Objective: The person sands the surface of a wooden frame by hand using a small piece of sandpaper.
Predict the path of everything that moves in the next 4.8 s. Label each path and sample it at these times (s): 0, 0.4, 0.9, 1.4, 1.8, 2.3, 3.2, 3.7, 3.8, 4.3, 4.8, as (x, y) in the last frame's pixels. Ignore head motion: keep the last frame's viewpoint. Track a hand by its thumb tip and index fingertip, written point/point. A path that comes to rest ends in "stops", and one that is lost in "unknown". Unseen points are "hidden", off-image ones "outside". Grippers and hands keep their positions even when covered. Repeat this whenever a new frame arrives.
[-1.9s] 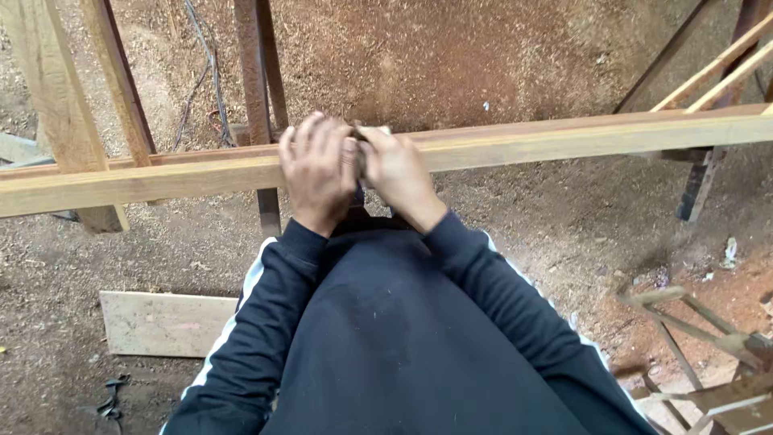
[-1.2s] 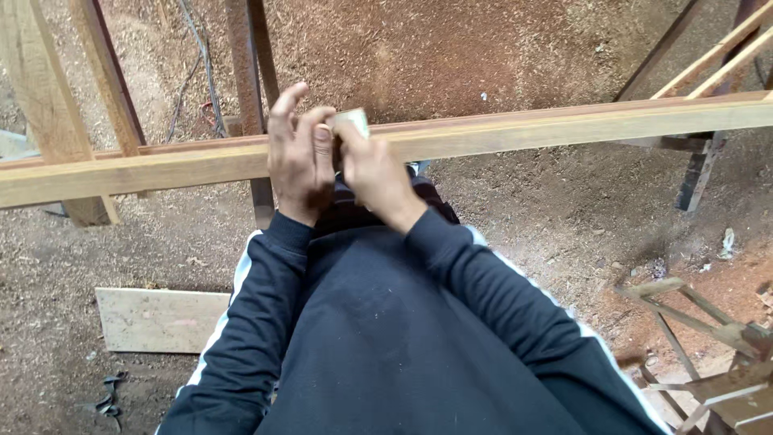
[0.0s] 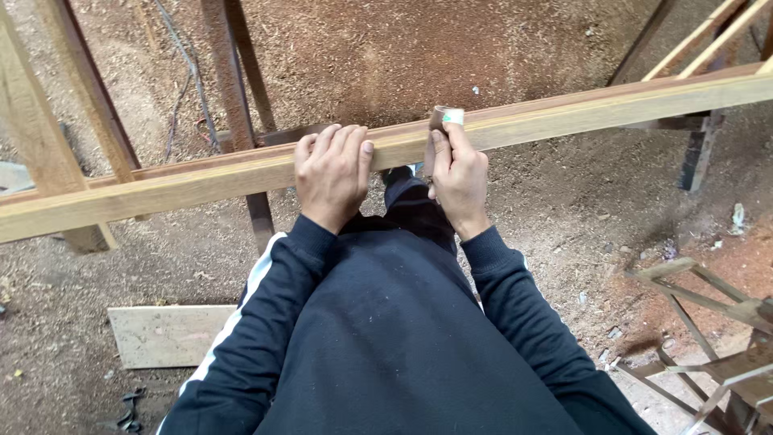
small folded piece of sandpaper: (444, 121) (449, 124) (424, 137) (441, 127) (422, 129) (476, 118) (497, 111) (443, 113) (453, 110) (481, 106) (512, 108)
left hand: (368, 140)/(362, 126) (367, 144)/(362, 133) (364, 143)/(358, 127) (371, 137)/(370, 117) (374, 137)/(372, 117) (378, 133)/(373, 118) (401, 129)/(400, 98) (402, 126)/(398, 105) (403, 125)/(398, 107) (414, 122)/(404, 117) (421, 114)/(410, 108)
right hand: (432, 138)/(425, 125) (430, 144)/(428, 129) (417, 158)/(417, 145) (437, 144)/(434, 131) (411, 147)/(414, 129) (460, 129)/(457, 122) (485, 120)/(476, 119) (427, 130)/(428, 117) (441, 129)/(436, 125) (468, 125)/(467, 110) (499, 121)/(500, 106)

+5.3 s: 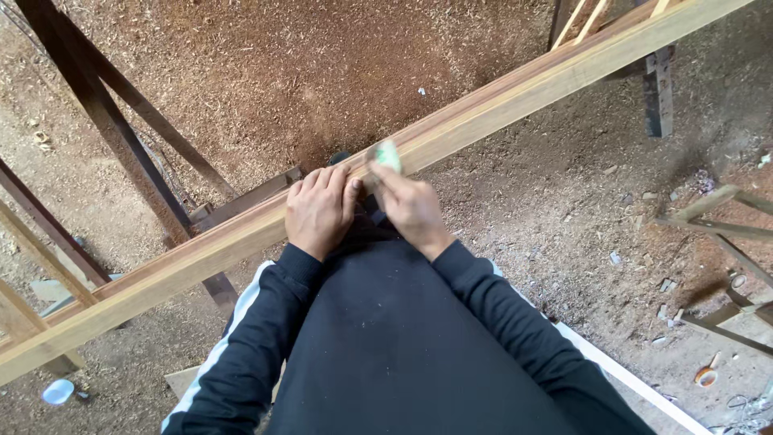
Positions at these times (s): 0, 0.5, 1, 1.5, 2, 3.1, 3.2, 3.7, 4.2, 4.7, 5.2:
small folded piece of sandpaper: (384, 158) (413, 138) (453, 128) (392, 156) (415, 140) (403, 144) (413, 138) (451, 123) (417, 136) (428, 130) (445, 116)
left hand: (356, 179)/(344, 168) (351, 181)/(344, 167) (353, 175)/(342, 149) (369, 164)/(360, 149) (367, 158)/(361, 153) (364, 161)/(361, 156) (364, 162)/(361, 156) (369, 167)/(367, 145) (377, 160)/(370, 141) (401, 146)/(393, 131) (401, 148)/(392, 130)
right hand: (380, 185)/(373, 168) (406, 158)/(404, 156) (434, 151)/(424, 150) (394, 171)/(389, 158) (413, 163)/(408, 150) (402, 165)/(399, 149) (411, 154)/(408, 141) (434, 147)/(431, 138) (408, 159)/(406, 142) (425, 155)/(418, 140) (439, 137)/(433, 131)

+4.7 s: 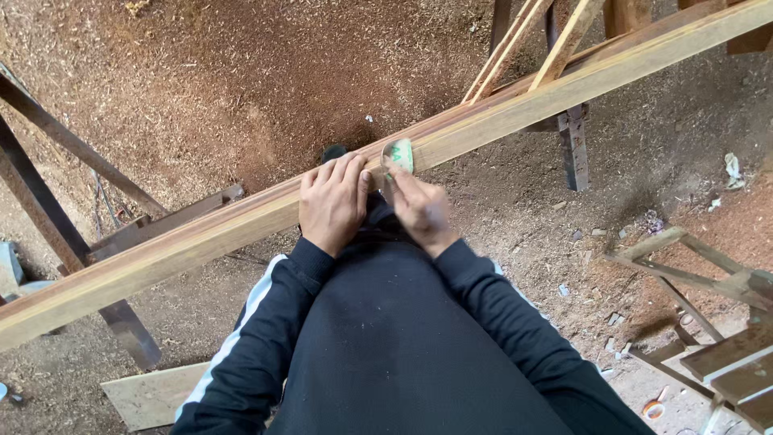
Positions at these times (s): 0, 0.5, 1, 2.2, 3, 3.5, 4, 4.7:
small folded piece of sandpaper: (397, 157) (417, 143) (495, 124) (490, 118) (504, 111) (501, 107) (442, 133) (441, 138)
left hand: (367, 171)/(362, 155) (368, 173)/(361, 153) (389, 166)/(383, 151) (421, 154)/(410, 145) (432, 149)/(415, 136) (424, 144)/(414, 139) (424, 151)/(412, 131) (419, 156)/(406, 142)
right hand: (393, 181)/(387, 166) (409, 164)/(404, 157) (478, 139)/(471, 148) (477, 137)/(473, 131) (489, 134)/(484, 136) (490, 131)/(482, 124) (445, 149)/(438, 140) (440, 159)/(434, 144)

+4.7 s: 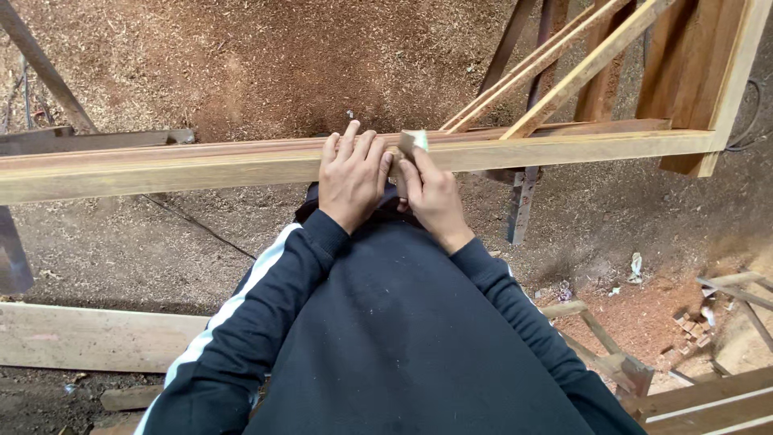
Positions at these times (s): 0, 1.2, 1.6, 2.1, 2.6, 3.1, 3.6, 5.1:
small folded piece of sandpaper: (413, 145) (417, 142) (424, 135) (430, 132) (412, 130) (402, 144) (404, 143) (393, 137)
left hand: (389, 154)/(381, 138) (383, 152)/(376, 138) (377, 148)/(370, 137) (375, 154)/(369, 132) (362, 160)/(359, 130) (355, 161)/(352, 137) (350, 152)/(343, 138) (339, 145)/(331, 131)
right hand: (408, 163)/(405, 149) (416, 153)/(408, 145) (418, 151)/(409, 143) (423, 142)/(412, 134) (412, 140)/(401, 129) (397, 152)/(391, 141) (403, 151)/(393, 144) (383, 137)/(370, 130)

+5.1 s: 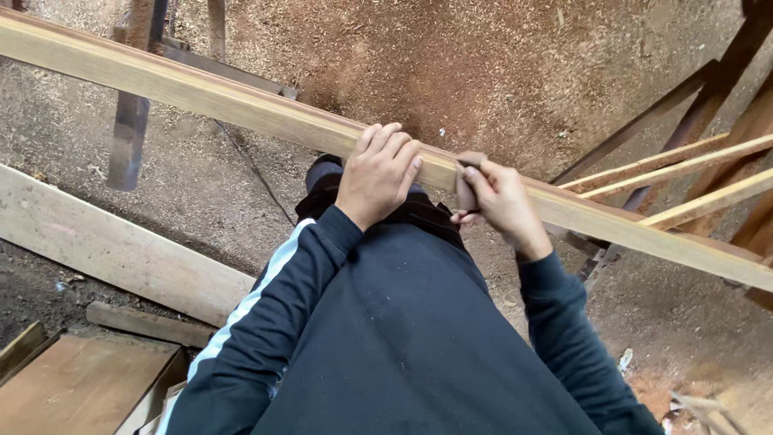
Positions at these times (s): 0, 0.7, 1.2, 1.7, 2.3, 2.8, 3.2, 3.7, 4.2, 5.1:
small folded piece of sandpaper: (469, 173) (414, 156) (412, 161) (398, 148) (360, 144) (348, 146) (353, 148) (381, 154) (349, 140) (274, 121)
left hand: (420, 160)/(416, 145) (367, 150)/(369, 126) (351, 138)/(352, 123) (350, 128)/(351, 112) (322, 134)/(327, 113) (308, 133)/(314, 114) (300, 130)/(305, 113) (318, 128)/(318, 119) (292, 129)/(296, 110) (215, 106)/(219, 85)
right hand: (461, 169)/(449, 157) (411, 152)/(399, 144) (405, 152)/(395, 146) (395, 139)/(380, 129) (362, 133)/(351, 130) (347, 152)/(345, 135) (347, 163)/(349, 146) (378, 147)/(372, 133) (351, 130)/(342, 123) (268, 126)/(265, 125)

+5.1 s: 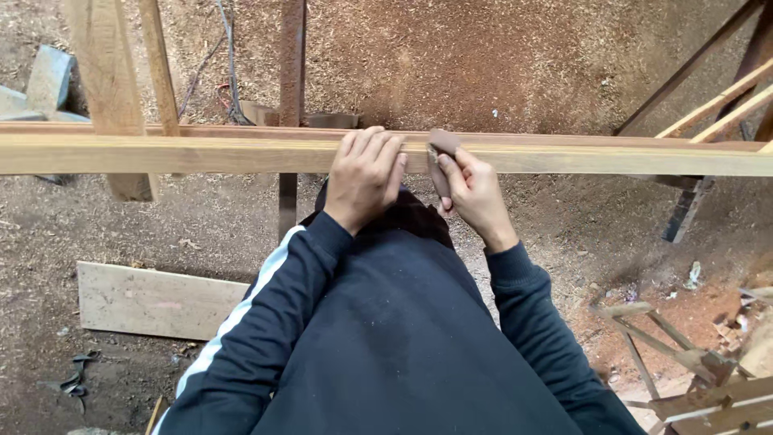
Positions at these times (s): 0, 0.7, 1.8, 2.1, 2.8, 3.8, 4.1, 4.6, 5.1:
small folded piece of sandpaper: (441, 152) (451, 151) (431, 151) (414, 149) (374, 147) (418, 145) (426, 147) (433, 144) (385, 146)
left hand: (402, 156)/(400, 136) (405, 146)/(398, 136) (384, 169)/(377, 130) (361, 166)/(353, 127) (348, 182)/(351, 127) (353, 174)/(337, 122) (335, 150)/(331, 123) (343, 143)/(336, 127) (340, 143)/(338, 125)
right hand: (439, 159)/(429, 158) (445, 171)/(437, 155) (423, 165)/(413, 153) (412, 170)/(403, 154) (375, 167)/(365, 154) (408, 159)/(399, 146) (415, 156)/(408, 139) (417, 156)/(413, 138) (380, 160)/(375, 146)

